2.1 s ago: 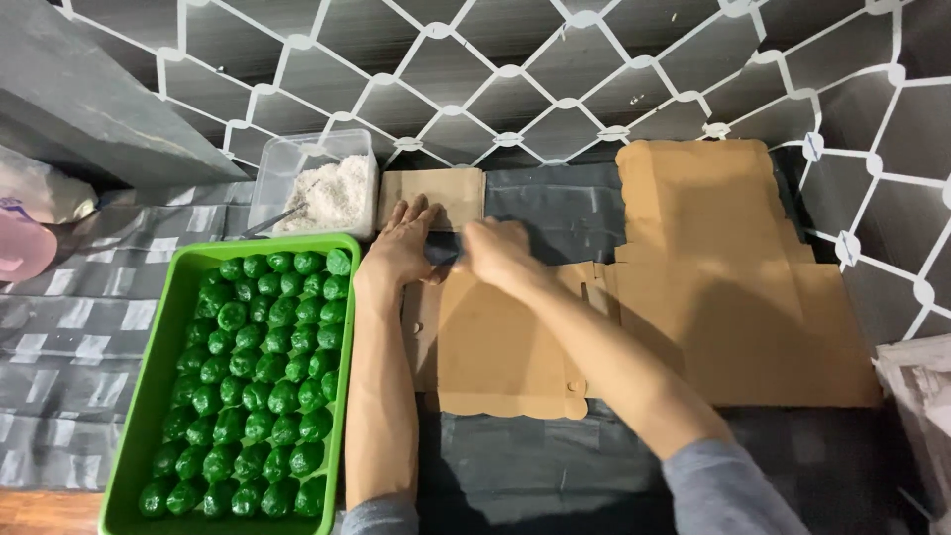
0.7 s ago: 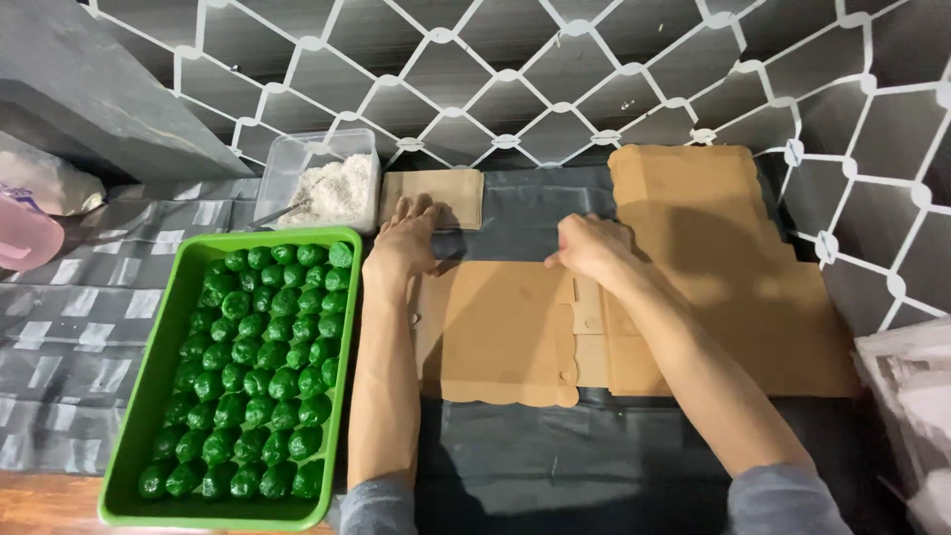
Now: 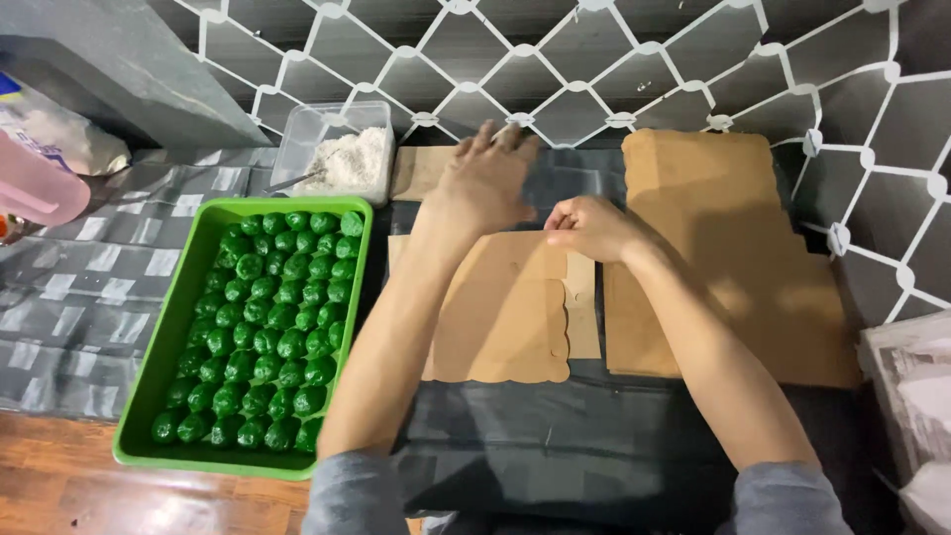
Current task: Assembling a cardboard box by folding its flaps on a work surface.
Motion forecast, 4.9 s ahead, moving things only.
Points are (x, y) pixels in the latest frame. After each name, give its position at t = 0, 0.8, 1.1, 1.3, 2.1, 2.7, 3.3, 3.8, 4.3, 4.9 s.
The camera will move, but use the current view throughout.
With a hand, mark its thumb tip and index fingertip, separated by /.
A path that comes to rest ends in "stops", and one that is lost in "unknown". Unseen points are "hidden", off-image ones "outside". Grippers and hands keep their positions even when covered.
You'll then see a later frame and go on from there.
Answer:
flat brown cardboard box blank: (498, 302) (500, 294) (501, 294) (518, 298) (505, 297) (506, 286) stops
left hand: (532, 216)/(538, 143) (544, 386)/(581, 359) (566, 354)/(578, 351) (521, 234)/(543, 230) (538, 191)/(558, 159) (561, 211)/(541, 190) (546, 215)/(540, 188) (538, 263)/(547, 195) stops
right hand: (546, 241)/(550, 235) (571, 241)/(558, 238) (560, 234)/(549, 234) (578, 196)/(568, 223) (554, 269)/(566, 263) (567, 265)/(565, 228) (545, 284)/(541, 284) (557, 227)/(553, 229) (546, 232)/(550, 232) (545, 244)/(555, 224)

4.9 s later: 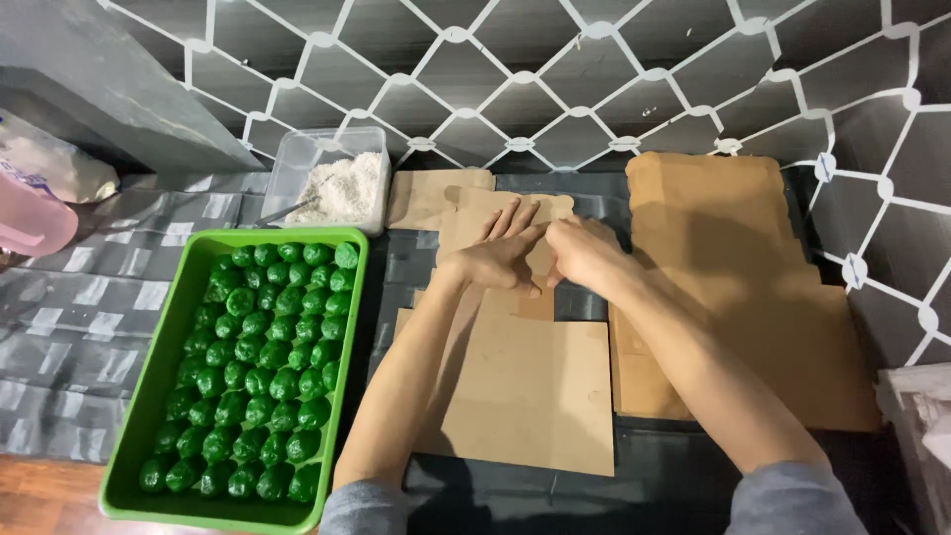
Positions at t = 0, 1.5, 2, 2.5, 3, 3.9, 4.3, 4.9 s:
right hand: (547, 280)/(557, 257) (531, 291)/(543, 248) (528, 298)/(552, 251) (534, 288)/(555, 246) (540, 286)/(547, 247) (536, 290)/(554, 254) (538, 308)/(551, 282) (539, 288)/(555, 260)

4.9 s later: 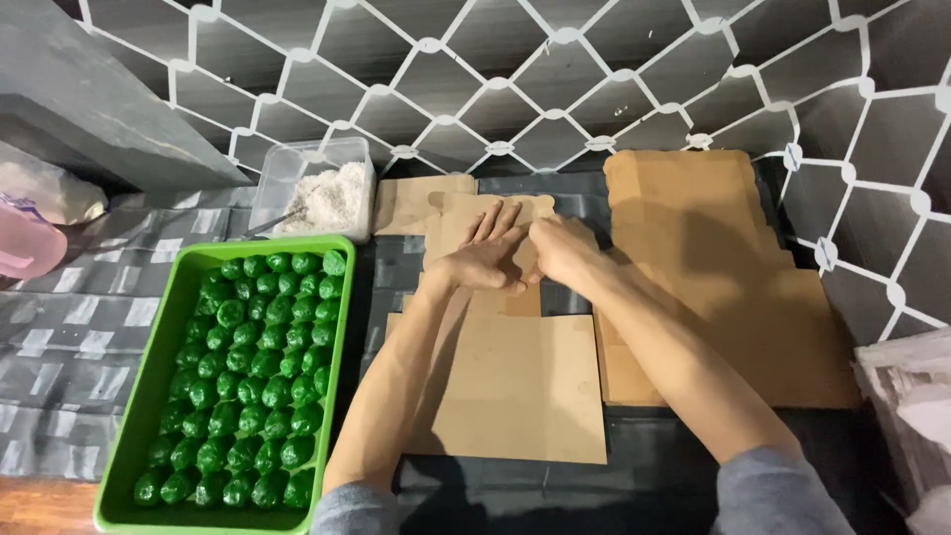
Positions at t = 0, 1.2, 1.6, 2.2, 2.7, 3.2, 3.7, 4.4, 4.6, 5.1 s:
right hand: (526, 285)/(540, 257) (524, 306)/(534, 274) (525, 295)/(531, 255) (526, 311)/(534, 278) (530, 310)/(537, 283) (526, 308)/(529, 285) (521, 317)/(531, 275) (524, 296)/(536, 261) (527, 312)/(536, 270) (520, 301)/(530, 259)

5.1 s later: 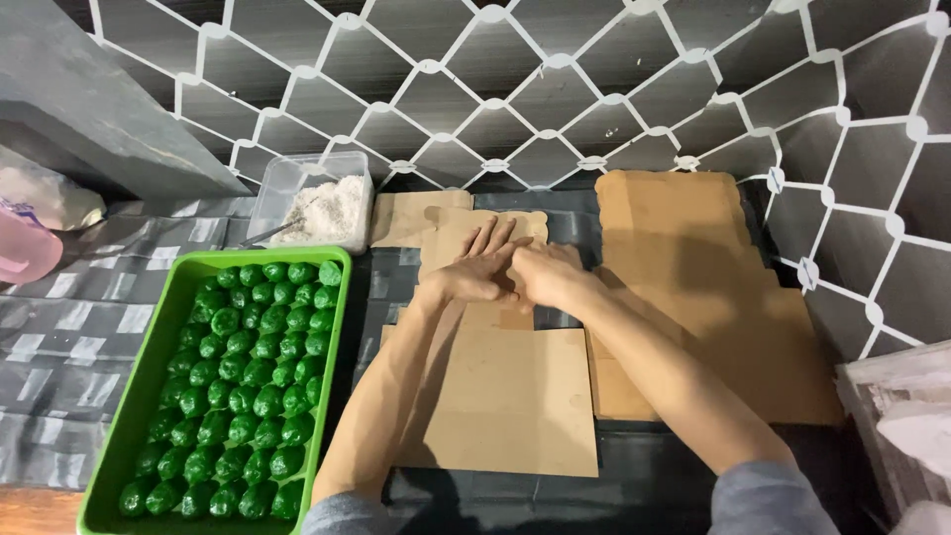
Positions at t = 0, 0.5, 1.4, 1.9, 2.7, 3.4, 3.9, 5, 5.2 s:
left hand: (523, 308)/(528, 242) (518, 301)/(524, 243) (521, 306)/(522, 247) (521, 306)/(521, 248) (511, 293)/(522, 243) (390, 283)/(397, 285) (424, 297)/(425, 294) (445, 294)/(441, 279) (448, 289)/(450, 274)
right hand: (514, 314)/(525, 273) (520, 325)/(528, 287) (515, 298)/(531, 268) (521, 299)/(524, 262) (510, 333)/(525, 285) (518, 313)/(533, 250) (517, 306)/(535, 257) (510, 293)/(495, 287) (467, 331)/(447, 325)

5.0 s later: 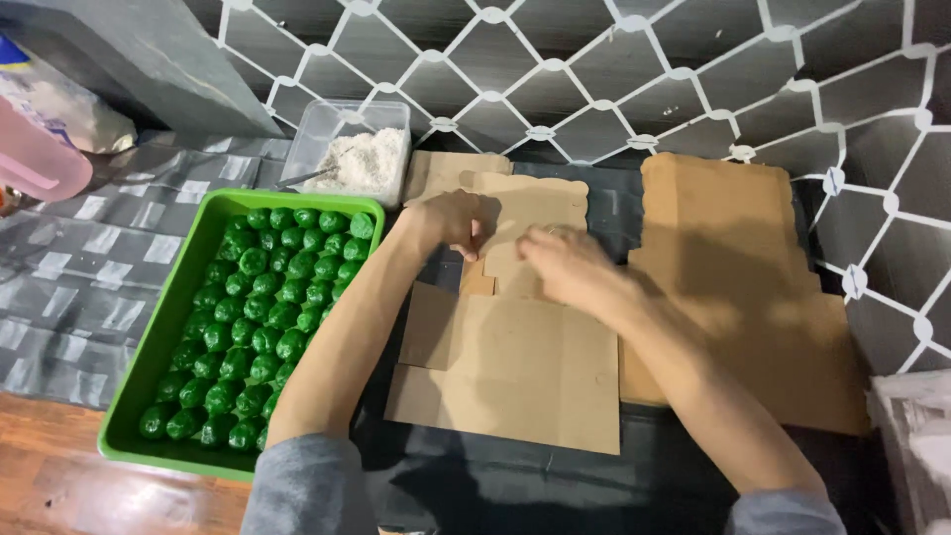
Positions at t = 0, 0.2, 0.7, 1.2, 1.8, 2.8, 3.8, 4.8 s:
left hand: (474, 261)/(472, 246) (477, 257)/(480, 242) (472, 243)/(471, 222) (477, 235)/(475, 233) (474, 245)/(478, 237) stops
right hand: (546, 267)/(530, 259) (499, 300)/(478, 292) (483, 312)/(478, 304) (479, 304)/(479, 297) (476, 302)/(479, 296) (476, 311)/(478, 303) (473, 326)/(472, 313) (469, 318)/(472, 309)

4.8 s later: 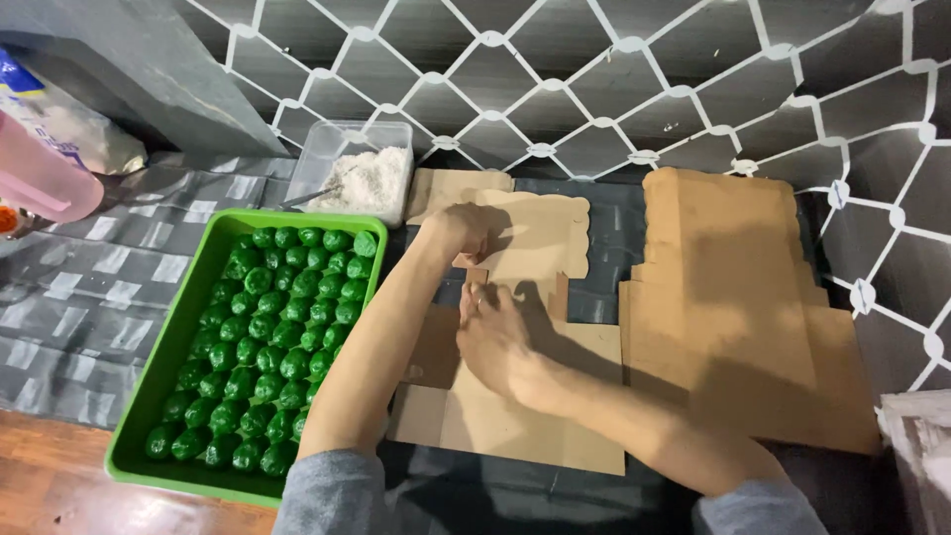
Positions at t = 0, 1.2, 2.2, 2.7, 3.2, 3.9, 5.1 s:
left hand: (473, 264)/(478, 258) (476, 267)/(481, 259) (471, 266)/(477, 246) (475, 266)/(485, 240) (471, 264)/(485, 234) (475, 264)/(482, 245) (472, 264)/(485, 245)

